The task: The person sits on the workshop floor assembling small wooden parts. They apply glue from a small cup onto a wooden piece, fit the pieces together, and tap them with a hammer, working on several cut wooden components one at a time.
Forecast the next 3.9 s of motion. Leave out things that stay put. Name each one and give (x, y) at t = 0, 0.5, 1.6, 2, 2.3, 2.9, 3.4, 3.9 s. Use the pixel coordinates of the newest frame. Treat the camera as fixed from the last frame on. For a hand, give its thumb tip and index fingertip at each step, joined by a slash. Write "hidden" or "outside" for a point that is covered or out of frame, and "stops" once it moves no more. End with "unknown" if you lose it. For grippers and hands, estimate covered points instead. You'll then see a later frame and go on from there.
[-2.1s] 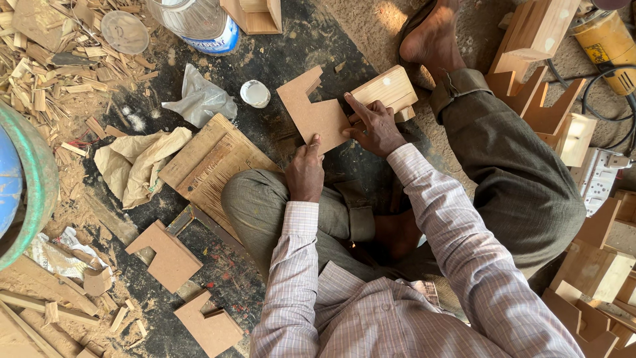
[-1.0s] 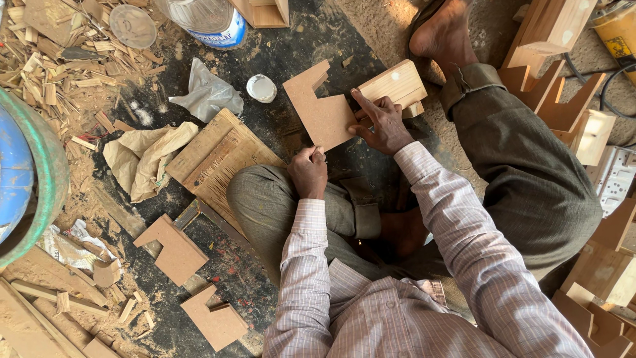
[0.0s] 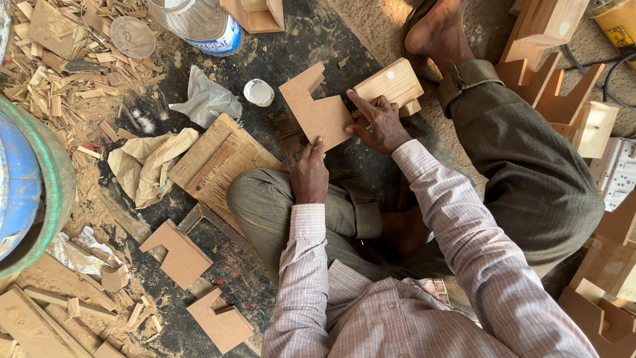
left hand: (321, 152)/(319, 139) (321, 150)/(319, 139) (239, 115)/(235, 102) (242, 100)/(241, 102) (239, 102)/(239, 101) (250, 112)/(255, 110) (250, 119)/(247, 110) (317, 147)/(319, 140)

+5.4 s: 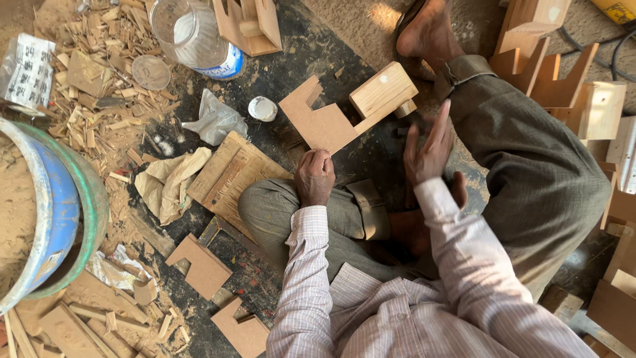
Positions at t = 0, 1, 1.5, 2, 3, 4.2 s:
wooden-handled hammer: (409, 164) (367, 152) (357, 154) (362, 153) (357, 152) (364, 107)
left hand: (326, 153)/(326, 155) (329, 152)/(318, 143) (331, 152)/(320, 143) (332, 149)/(319, 142) (332, 151)/(320, 142) (334, 136)/(319, 134)
right hand: (411, 127)/(447, 97) (372, 183)/(382, 146) (369, 176)/(374, 143) (370, 174)/(372, 144) (372, 173)/(373, 144) (356, 143)/(368, 99)

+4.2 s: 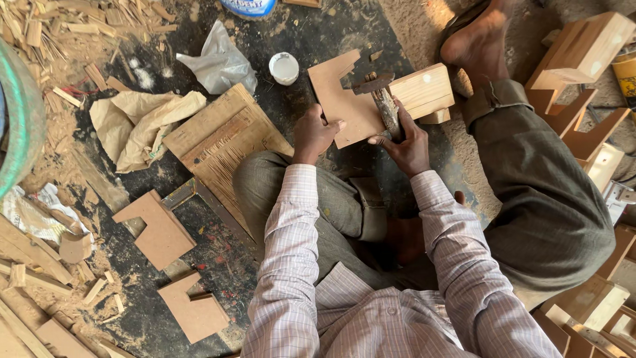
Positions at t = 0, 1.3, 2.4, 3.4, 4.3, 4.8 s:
wooden-handled hammer: (385, 104) (385, 104) (385, 104) (374, 148) (397, 165) (383, 147)
left hand: (344, 124)/(327, 118) (349, 119)/(331, 116) (350, 121)/(333, 114) (347, 121)/(331, 114) (347, 120)/(331, 110) (348, 117)/(335, 107)
right hand: (370, 140)/(396, 98) (372, 138)/(398, 95) (374, 138)/(398, 95) (384, 175)/(399, 145) (390, 177)/(412, 147) (388, 175)/(403, 147)

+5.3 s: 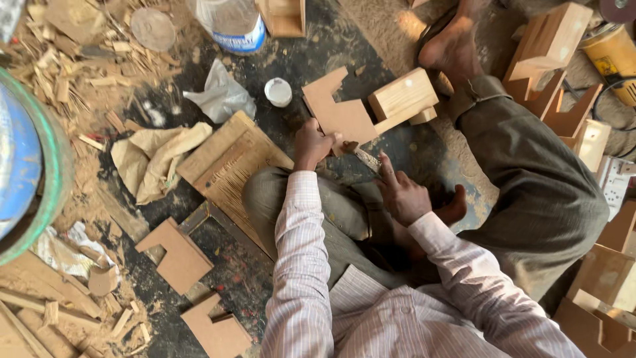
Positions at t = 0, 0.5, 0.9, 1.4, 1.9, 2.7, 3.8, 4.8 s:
wooden-handled hammer: (366, 158) (404, 136) (374, 119) (379, 119) (378, 116) (376, 120) (371, 119) (370, 120)
left hand: (340, 135)/(325, 131) (340, 136)/(327, 133) (336, 138)/(324, 135) (336, 140)/(322, 139) (295, 130)/(290, 129) (250, 101)/(251, 95) (354, 138)/(358, 129) (356, 139)/(354, 128)
right hand: (381, 183)/(385, 155) (390, 164)/(417, 129) (378, 143)/(401, 98) (374, 144)/(399, 96) (374, 142)/(400, 94) (373, 143)/(399, 98) stops

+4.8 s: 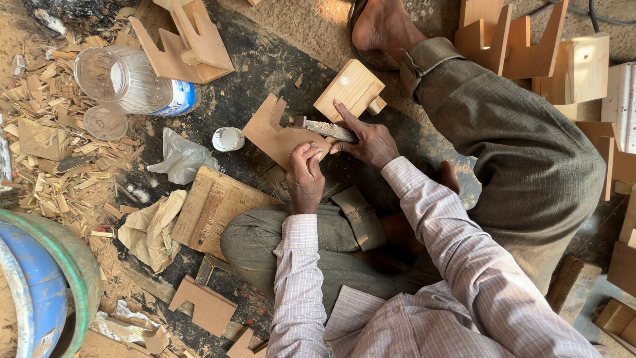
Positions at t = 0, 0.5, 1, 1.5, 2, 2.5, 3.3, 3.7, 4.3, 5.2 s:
wooden-handled hammer: (323, 128) (324, 128) (352, 157) (348, 154) (355, 156) (349, 154) (332, 125) (330, 126) (341, 129) (349, 157)
left hand: (315, 153)/(307, 144) (320, 152)/(312, 145) (322, 150)/(315, 143) (324, 149)/(317, 144) (323, 149)/(316, 144) (325, 150)/(315, 144) (304, 142)/(278, 143) (310, 143)/(276, 150) (309, 141)/(289, 147) (311, 140)/(292, 148)
right hand: (334, 152)/(338, 99) (334, 151)/(336, 101) (364, 180)/(368, 145) (366, 178)/(368, 146) (364, 179)/(368, 147) (365, 177)/(367, 145) (337, 151)/(340, 106) (339, 146)/(337, 108) (348, 149)/(360, 110) (370, 184)/(376, 150)

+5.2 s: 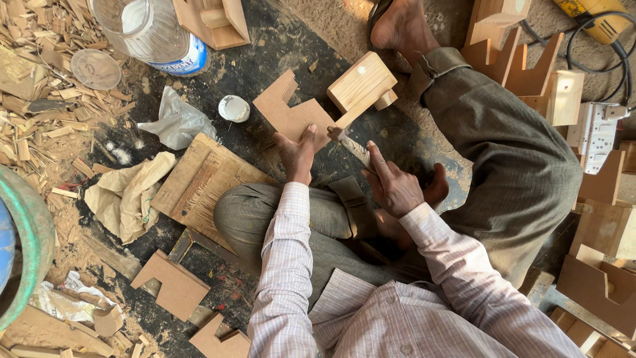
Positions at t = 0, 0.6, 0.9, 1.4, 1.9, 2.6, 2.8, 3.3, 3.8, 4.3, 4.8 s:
wooden-handled hammer: (352, 146) (381, 156) (387, 156) (353, 140) (354, 148) (373, 136) (367, 136) (368, 138) (368, 138) (367, 139) (363, 142)
left hand: (315, 127)/(292, 133) (314, 125)/(291, 126) (313, 125)/(289, 125) (314, 124)/(292, 123) (314, 124)/(293, 122) (266, 133)/(255, 129) (220, 126)/(215, 119) (222, 128)/(209, 118) (313, 140)/(313, 135) stops
right hand: (368, 175)/(379, 143) (370, 171)/(384, 141) (372, 170)/(386, 142) (365, 169)/(374, 140) (369, 169)/(376, 138) (377, 166)/(391, 136) (371, 168)/(384, 137) (374, 168)/(386, 139) (374, 170)/(384, 143) stops

